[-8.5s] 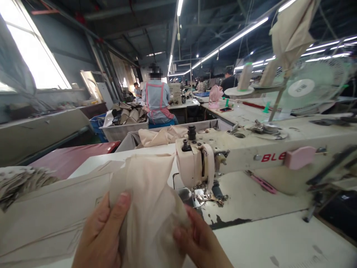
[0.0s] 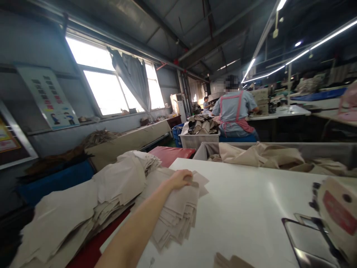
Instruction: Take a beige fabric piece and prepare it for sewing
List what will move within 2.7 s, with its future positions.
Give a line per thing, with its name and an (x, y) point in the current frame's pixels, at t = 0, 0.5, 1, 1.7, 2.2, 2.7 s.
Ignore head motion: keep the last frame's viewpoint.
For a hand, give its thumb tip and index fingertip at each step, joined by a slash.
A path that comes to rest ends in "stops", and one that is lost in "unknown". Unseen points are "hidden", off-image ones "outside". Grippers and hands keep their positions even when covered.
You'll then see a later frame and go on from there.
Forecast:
beige cut fabric piece: (176, 190) outside outside outside outside outside
left hand: (188, 182)/(188, 179) outside outside outside outside outside

